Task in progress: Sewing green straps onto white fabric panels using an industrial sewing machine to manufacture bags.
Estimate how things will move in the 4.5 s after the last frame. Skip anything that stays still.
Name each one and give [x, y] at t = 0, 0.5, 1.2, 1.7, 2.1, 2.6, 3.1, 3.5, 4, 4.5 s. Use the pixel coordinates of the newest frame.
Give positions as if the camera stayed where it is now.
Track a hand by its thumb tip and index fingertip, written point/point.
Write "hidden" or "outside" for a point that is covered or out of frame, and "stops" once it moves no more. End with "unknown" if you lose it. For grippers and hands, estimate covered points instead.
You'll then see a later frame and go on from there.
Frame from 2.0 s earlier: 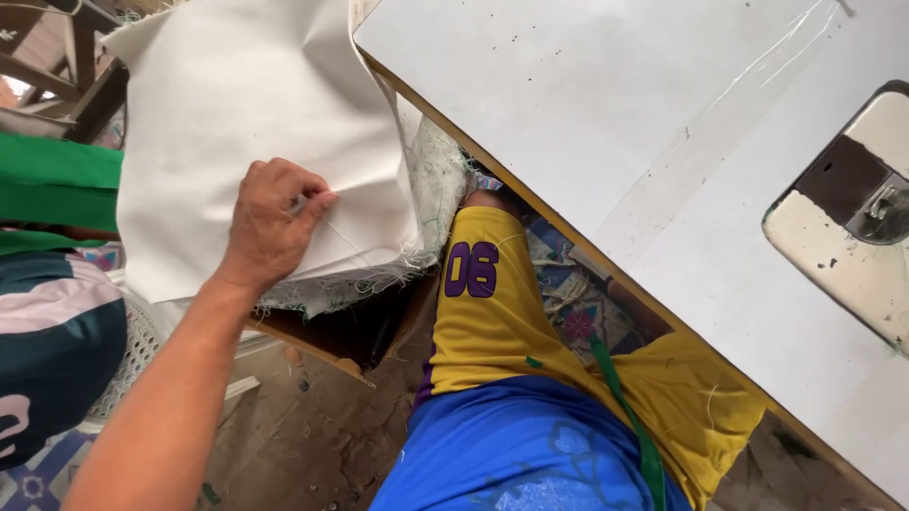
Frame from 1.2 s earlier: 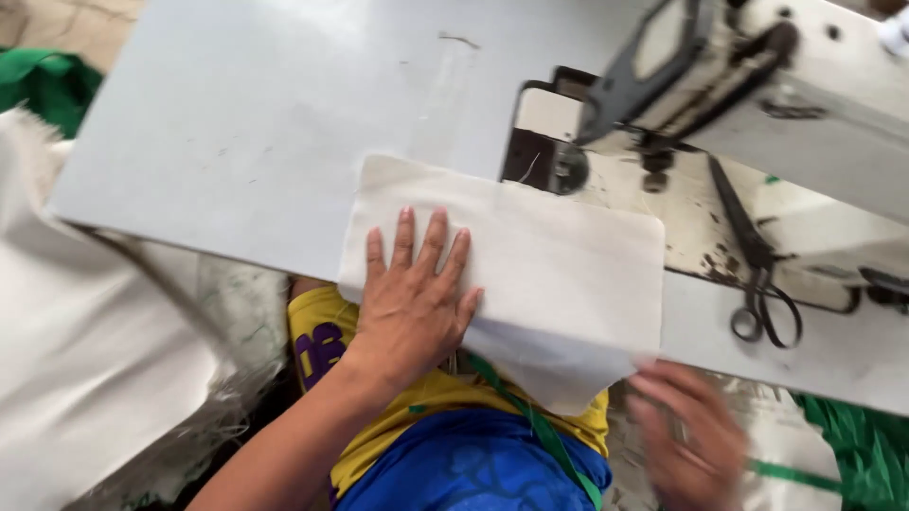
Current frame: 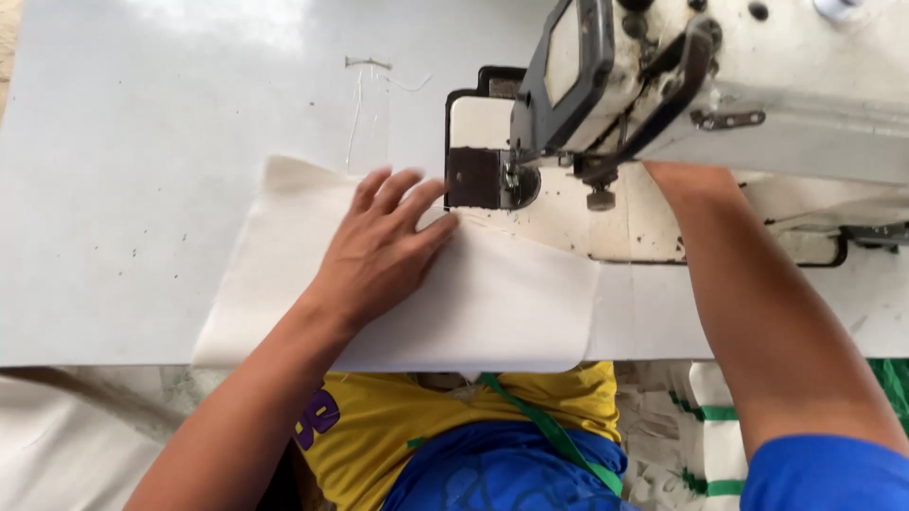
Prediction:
white fabric panel: [405, 284] [417, 290] [425, 278] stops
green strap: [551, 430] [551, 430] [551, 430] [533, 436] [496, 482] outside [489, 489] [541, 422] [526, 467] outside
left hand: [442, 237]/[451, 225] [485, 286]/[472, 220] [505, 269]/[481, 201] [519, 424]/[478, 460] [487, 460]/[518, 459] unknown
right hand: [591, 130]/[593, 137] [553, 333]/[568, 284] [569, 322]/[579, 292] [551, 456]/[556, 440] outside outside [634, 479]/[622, 466] [572, 424]/[572, 437] [699, 360]/[706, 332] [525, 465]/[529, 409]

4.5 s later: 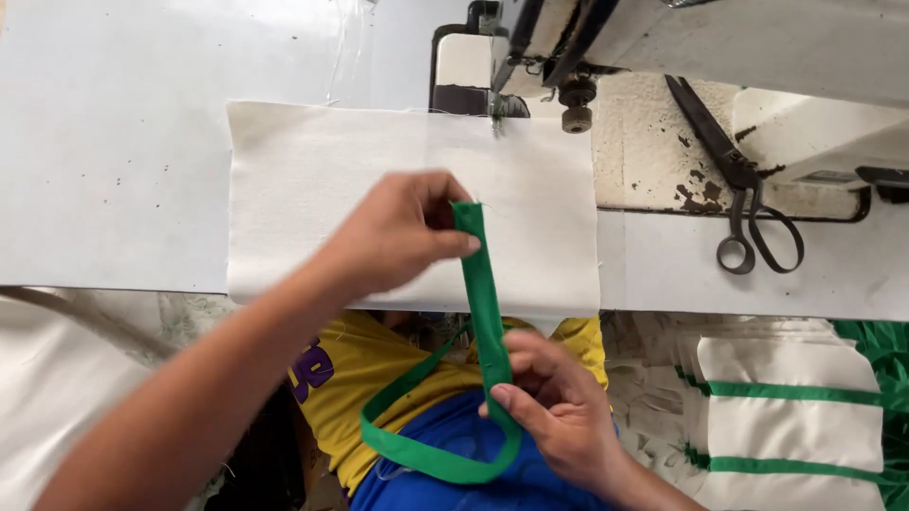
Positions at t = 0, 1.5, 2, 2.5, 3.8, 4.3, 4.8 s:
green strap: [476, 468] [465, 347] [319, 440] hidden [510, 356] [502, 293] [502, 279]
green strap: hidden outside [578, 460] [547, 394] hidden hidden hidden
left hand: [476, 247]/[472, 229] [529, 415]/[580, 390] unknown
right hand: [499, 394]/[506, 339] [578, 438]/[584, 427] [597, 482]/[581, 480] [384, 492]/[360, 424] [528, 408]/[507, 384] [513, 329]/[497, 305] [510, 322]/[500, 294]

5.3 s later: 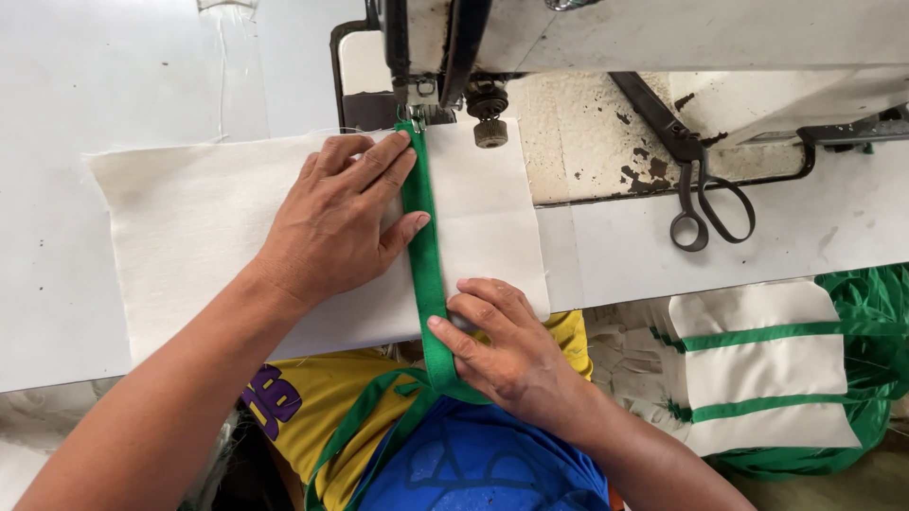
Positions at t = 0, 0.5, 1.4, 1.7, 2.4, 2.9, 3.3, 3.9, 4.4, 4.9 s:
white fabric panel: [327, 248] [328, 243] [321, 247] [327, 235] [323, 251] [323, 242] [317, 227] [316, 164] [319, 170] [320, 186]
green strap: [432, 305] [425, 310] [428, 305] [430, 301] [426, 324] [423, 308] [419, 269] [412, 207] [414, 235] [420, 249]
left hand: [422, 216]/[408, 152] [419, 216]/[410, 154] [421, 216]/[409, 156] [422, 213]/[412, 153] [414, 290]/[407, 239] [429, 318]/[416, 264] [424, 305]/[410, 252] [416, 183]/[397, 134] [406, 186]/[396, 132] [426, 270]/[412, 201]
right hand: [452, 338]/[435, 324] [445, 346]/[431, 326] [447, 343]/[434, 325] [448, 347]/[434, 324] [458, 392]/[434, 379] [451, 396]/[434, 373] [446, 378]/[430, 356] [428, 249]/[417, 227] [400, 341]/[399, 302] [442, 372]/[424, 353]

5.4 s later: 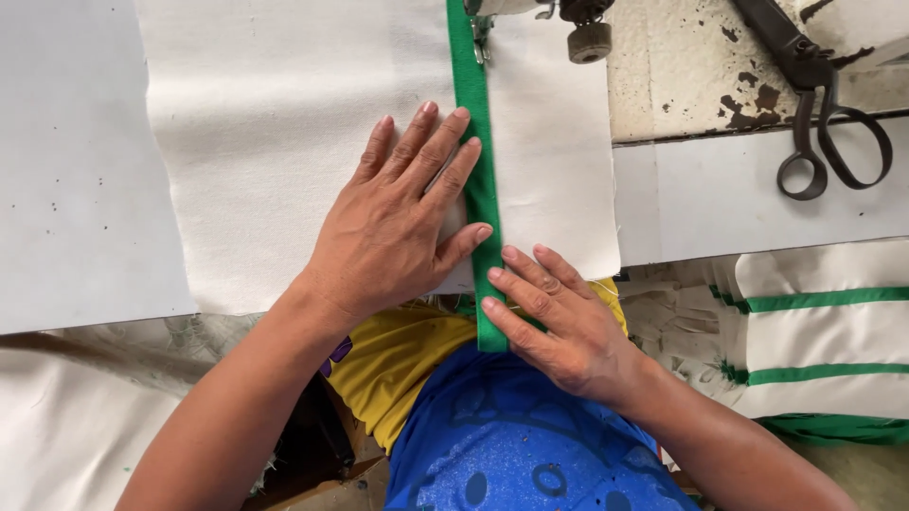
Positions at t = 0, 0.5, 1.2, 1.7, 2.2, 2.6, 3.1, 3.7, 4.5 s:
white fabric panel: [376, 121] [414, 106] [349, 26] [339, 23] [325, 36] [332, 19] [328, 30] [340, 13] hidden
green strap: [481, 199] [479, 172] [467, 115] [476, 120] [474, 118] [475, 112] [475, 126] [477, 120] [523, 99]
left hand: [489, 228]/[478, 141] [488, 239]/[482, 176] [469, 112]/[451, 49] [468, 73]/outside [455, 54]/outside [461, 53]/outside [457, 38]/outside [461, 35]/outside unknown
right hand: [506, 325]/[487, 304] [516, 336]/[492, 299] [485, 209]/[471, 179] [489, 166]/[474, 145] [485, 165]/[469, 134] [488, 168]/[471, 128] [491, 163]/[469, 119] [495, 163]/[472, 117] [787, 264]/[764, 213]

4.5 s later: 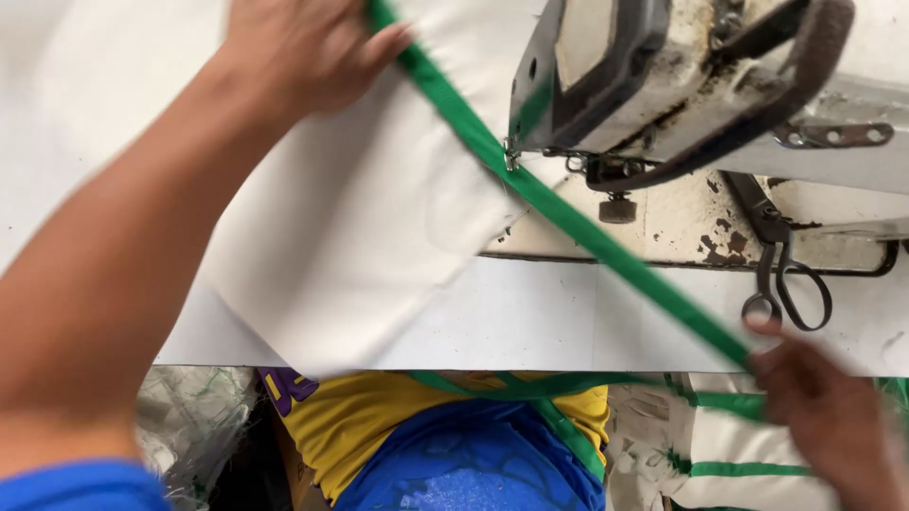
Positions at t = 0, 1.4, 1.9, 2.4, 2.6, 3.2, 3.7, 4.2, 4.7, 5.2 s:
white fabric panel: hidden [361, 234] [319, 211] [343, 198] [324, 203] [536, 276] [549, 285] [561, 254] [560, 226] [561, 183]
green strap: [533, 192] [467, 139] [456, 128] [481, 136] [453, 125] [496, 144] [492, 190] [496, 218] [495, 199] [494, 186]
right hand: [747, 386]/[730, 335] [522, 212]/[535, 158] outside outside [828, 346]/[860, 345] outside [523, 313]/[520, 268] [500, 332]/[506, 302] [495, 344]/[493, 320] [505, 243]/[501, 215]

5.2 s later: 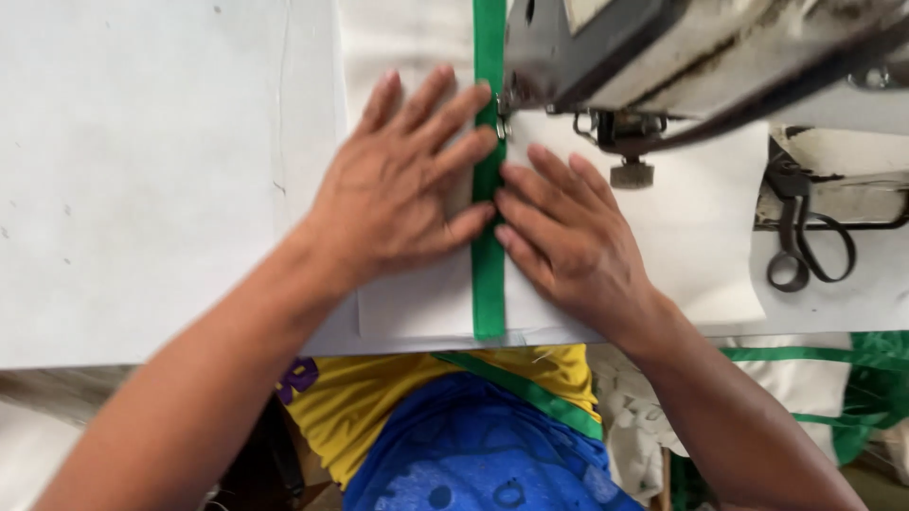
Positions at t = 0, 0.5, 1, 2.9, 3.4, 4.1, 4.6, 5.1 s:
white fabric panel: [561, 156] [551, 138] outside [148, 24] [100, 279] [119, 293] [123, 303] [177, 300]
green strap: [487, 163] [487, 143] outside [40, 138] [32, 426] [98, 416] [120, 408] [165, 390]
black scissors: [793, 196] [793, 196] [793, 196] [793, 196] [780, 201] [519, 388] [460, 388] [457, 394]
left hand: [491, 215]/[495, 135] [455, 329]/[484, 312] [468, 222]/[496, 191] [429, 141]/[414, 41] [413, 290]/[367, 214] [372, 421]/[373, 365] [331, 398]/[355, 369] [345, 385]/[364, 357]
right hand: [502, 227]/[497, 196] [496, 366]/[499, 313] [507, 250]/[506, 194] unknown

